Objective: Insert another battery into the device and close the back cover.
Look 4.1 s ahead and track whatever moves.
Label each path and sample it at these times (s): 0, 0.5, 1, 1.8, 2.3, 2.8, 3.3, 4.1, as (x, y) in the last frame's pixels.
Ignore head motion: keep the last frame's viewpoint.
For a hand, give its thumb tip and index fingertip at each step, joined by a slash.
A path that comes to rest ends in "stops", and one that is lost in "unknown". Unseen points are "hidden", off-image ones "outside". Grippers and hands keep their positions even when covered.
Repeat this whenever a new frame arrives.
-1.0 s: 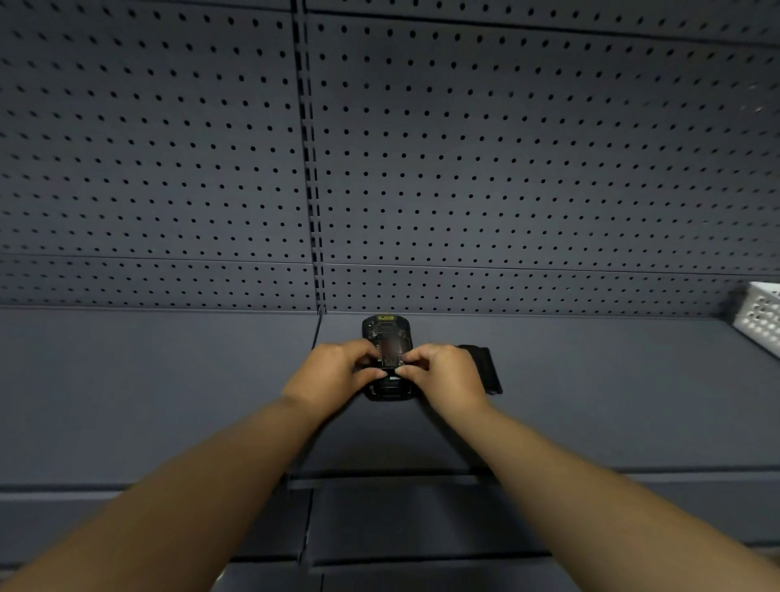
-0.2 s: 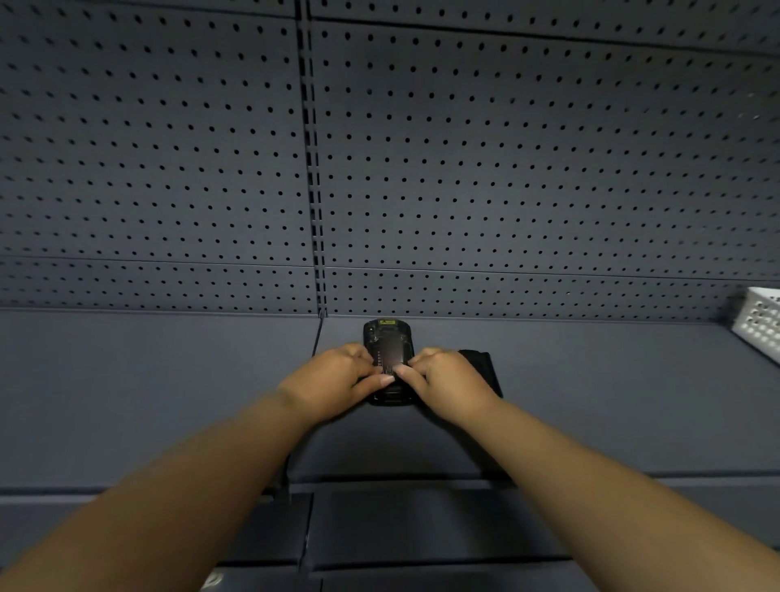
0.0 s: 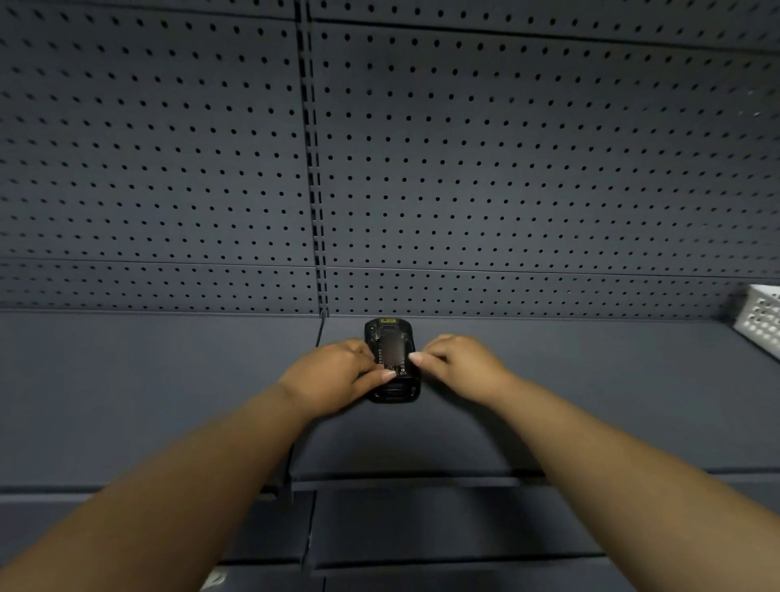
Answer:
black back cover: (482, 371) (476, 374) (404, 333) (392, 356) (393, 364) stops
left hand: (389, 371)/(375, 378) (388, 362)/(375, 373) (386, 388)/(381, 326) (389, 397)/(396, 339) (386, 399)/(395, 353) (385, 401)/(393, 358) (386, 401)/(394, 357) (385, 402)/(381, 331)
right hand: (409, 358)/(419, 364) (460, 384)/(478, 361) (411, 316)/(410, 305) (395, 344)/(392, 334) (395, 349)/(395, 325) (395, 348)/(402, 329) (396, 349)/(407, 335) (398, 349)/(406, 334)

